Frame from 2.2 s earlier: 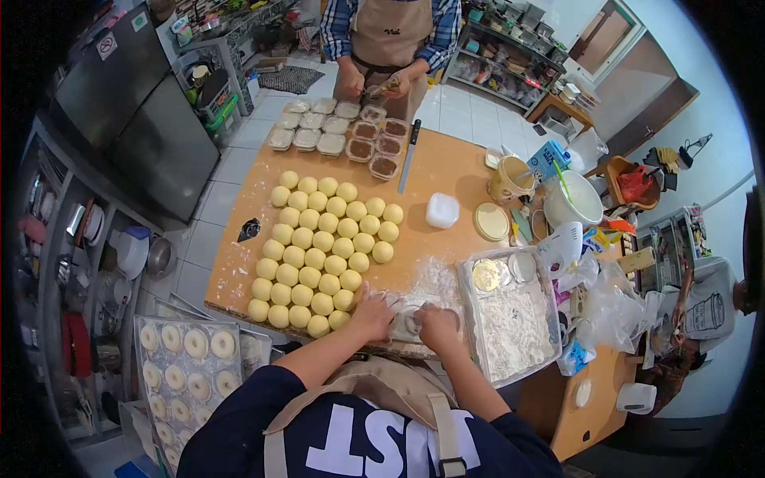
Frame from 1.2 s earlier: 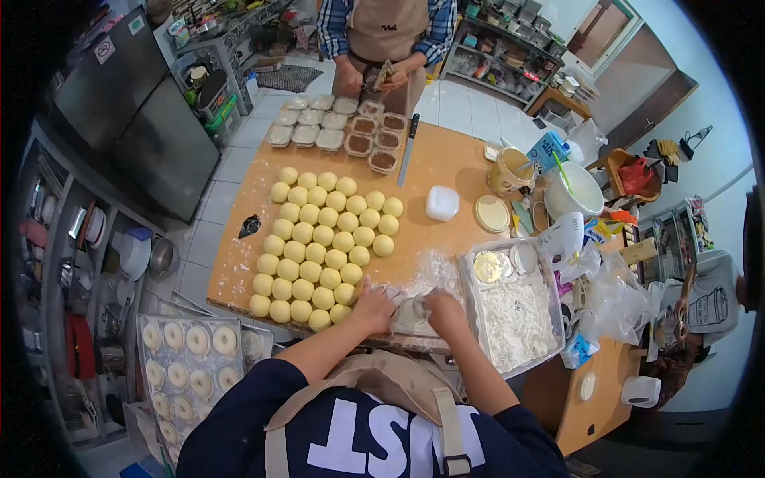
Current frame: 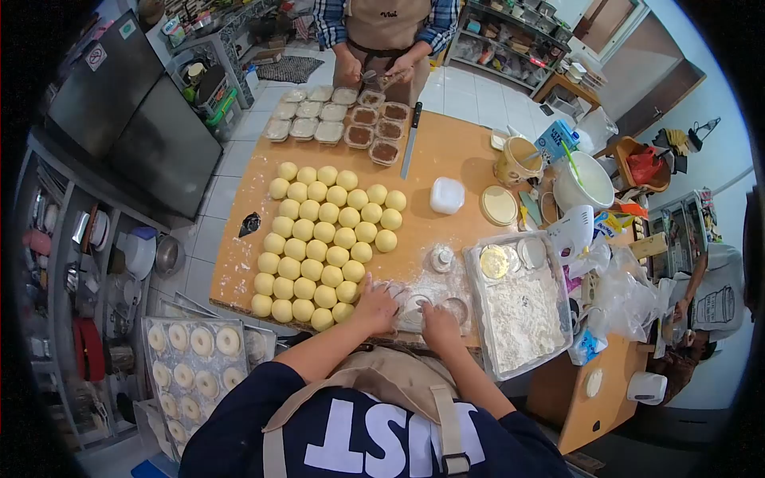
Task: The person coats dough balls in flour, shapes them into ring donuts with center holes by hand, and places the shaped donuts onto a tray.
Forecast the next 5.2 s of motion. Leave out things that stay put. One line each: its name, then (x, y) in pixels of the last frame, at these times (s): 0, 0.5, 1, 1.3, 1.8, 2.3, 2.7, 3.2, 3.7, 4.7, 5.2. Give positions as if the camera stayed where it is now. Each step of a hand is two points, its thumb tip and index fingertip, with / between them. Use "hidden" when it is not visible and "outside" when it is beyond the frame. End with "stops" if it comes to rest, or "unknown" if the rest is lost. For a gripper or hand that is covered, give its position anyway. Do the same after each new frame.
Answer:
white three-hole donut mold: (420, 310) (420, 310) (426, 296) (388, 255) (387, 279) (424, 311) (409, 307) stops
ring-shaped donut dough: (420, 306) (420, 306) (420, 306) (419, 311) (435, 316) (477, 303) (453, 286) (454, 284) (505, 293) (417, 361) (210, 447)
left hand: (392, 331)/(406, 290) (393, 329)/(407, 290) (391, 331)/(395, 283) (358, 309)/(340, 250) (360, 324)/(349, 273) (404, 336)/(408, 294) (443, 292)/(439, 258) (445, 279)/(432, 252) (466, 267)/(474, 251) (354, 348)/(394, 297) (194, 436)/(206, 422)
right hand: (427, 318)/(425, 305) (424, 317)/(422, 306) (520, 283)/(518, 276) (431, 309)/(424, 295) (445, 317)/(444, 307) (469, 299)/(480, 283) (444, 286)/(463, 267) (442, 281)/(466, 259) (484, 278)/(515, 244) (407, 320)/(421, 271) (216, 436)/(203, 416)

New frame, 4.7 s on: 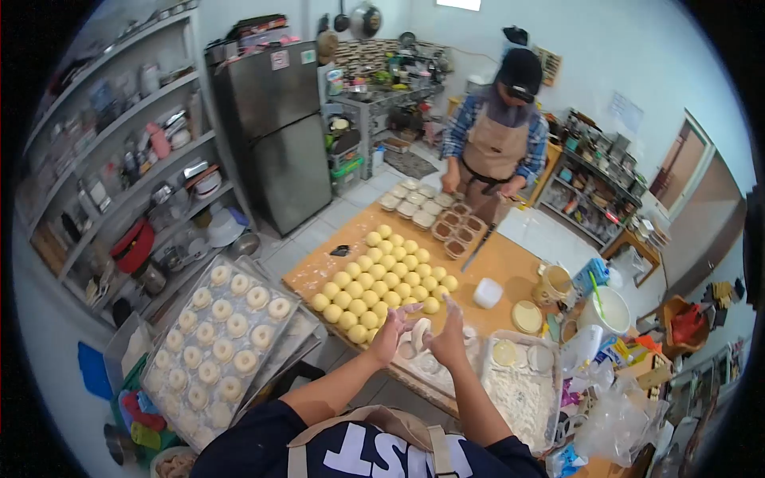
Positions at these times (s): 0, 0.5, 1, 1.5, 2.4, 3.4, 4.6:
ring-shaped donut dough: (421, 335) (225, 338) (172, 373) (169, 382) (189, 396) (196, 394) (189, 387)
left hand: (389, 308)/(424, 307) (207, 332)/(228, 330) (154, 371)/(171, 365) (154, 383)/(167, 374) (175, 390)/(193, 388) (177, 389)/(193, 383) (167, 382)/(186, 377)
right hand: (424, 332)/(447, 297) (230, 338)/(232, 322) (169, 358)/(176, 356) (165, 362)/(169, 365) (184, 377)/(186, 379) (188, 374)/(191, 373) (185, 368)/(190, 371)

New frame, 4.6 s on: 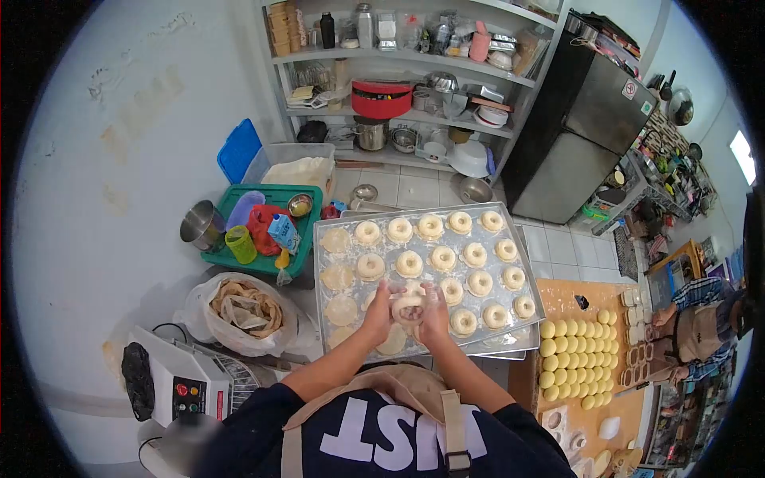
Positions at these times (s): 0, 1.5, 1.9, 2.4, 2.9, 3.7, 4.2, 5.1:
ring-shaped donut dough: (408, 308) (389, 335) (390, 335) (396, 324) (396, 324) (396, 324) hidden hidden
pale yellow dough ball: (604, 317) (604, 317) (604, 317) (604, 317) (604, 317) (604, 317) (600, 315) (626, 315)
left hand: (383, 279)/(406, 292) (377, 353)/(388, 333) (382, 350)/(387, 322) (399, 355)/(409, 324) (523, 414)/(551, 392) (538, 372)/(553, 329) (527, 321)/(529, 275) (539, 327)/(550, 284)
right hand: (419, 287)/(412, 287) (404, 346)/(391, 335) (412, 338)/(403, 320) (488, 344)/(498, 331) outside (585, 365)/(598, 349) (600, 321)/(603, 308) (624, 320)/(634, 311)

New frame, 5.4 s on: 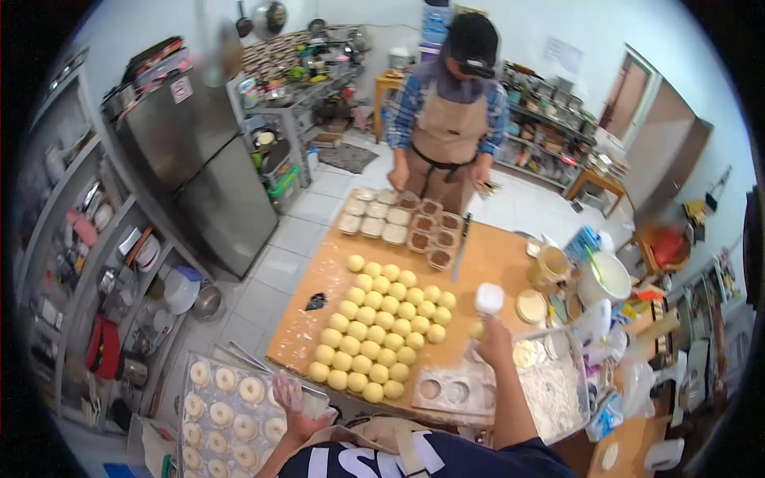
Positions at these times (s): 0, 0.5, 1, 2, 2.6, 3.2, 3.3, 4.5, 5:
pale yellow dough ball: (477, 329) (519, 393) (517, 392) (526, 397) (561, 369) hidden hidden hidden hidden
pale yellow dough ball: (355, 263) (355, 263) (355, 263) (355, 263) (355, 263) (355, 263) (355, 263) (353, 255) (469, 340)
left hand: (335, 414)/(295, 381) (433, 426)/(420, 392) unknown
right hand: (474, 339)/(481, 316) (527, 410)/(537, 387) (521, 432)/(521, 417) (525, 410)/(518, 399) (559, 376)/(567, 363) (540, 358)/(548, 340) (509, 350)/(516, 330) (353, 262)/(346, 252) (467, 348)/(470, 326)

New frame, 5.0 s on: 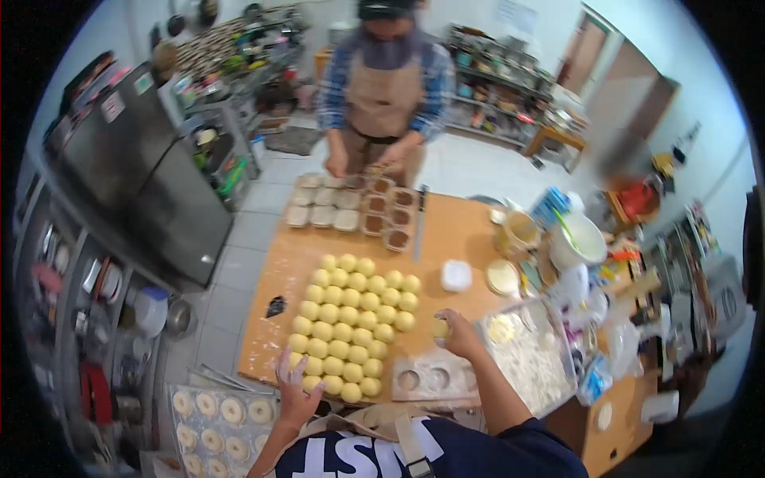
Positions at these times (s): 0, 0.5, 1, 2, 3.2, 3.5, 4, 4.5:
pale yellow dough ball: (440, 327) (510, 381) (510, 380) (544, 357) hidden hidden hidden (553, 355)
pale yellow dough ball: hidden hidden hidden hidden (288, 381) (287, 380) (303, 372) (515, 373)
left hand: (323, 385)/(304, 358) (427, 394)/(430, 364) (434, 406)/(440, 378) (446, 406)/(445, 378) (244, 406)/(226, 388) (238, 406)/(222, 389) (261, 390)/(247, 372) (373, 375)/(371, 355)
right hand: (439, 336)/(438, 313) (520, 395)/(534, 374) (520, 392)/(520, 382) (550, 366)/(556, 350) (291, 387)/(283, 381) (289, 387)/(284, 381) (312, 385)/(299, 366) (517, 381)/(520, 362)

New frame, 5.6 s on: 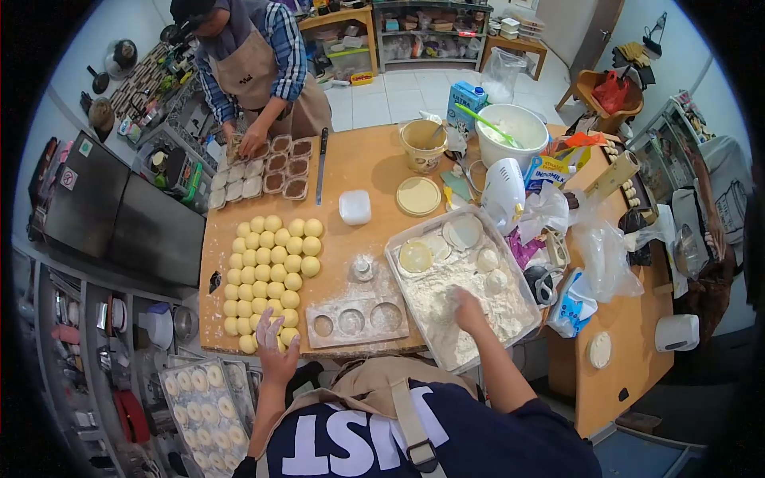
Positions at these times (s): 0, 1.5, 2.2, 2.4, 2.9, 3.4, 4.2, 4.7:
pale yellow dough ball: (459, 295) (487, 291) (510, 294) (510, 294) (510, 294) (510, 294) hidden hidden
left hand: (295, 338)/(282, 318) (294, 351)/(280, 332) (303, 348)/(292, 327) (302, 352)/(289, 331) (304, 355)/(292, 334) (307, 347)/(295, 325) (270, 344)/(262, 325) (227, 365)/(226, 358)
right hand: (459, 305)/(451, 295) (486, 304)/(488, 287) (481, 314)/(479, 303) (469, 289)/(468, 274) (483, 299)/(484, 289) (499, 319)/(502, 312) (461, 304)/(458, 289) (232, 328)/(224, 323)

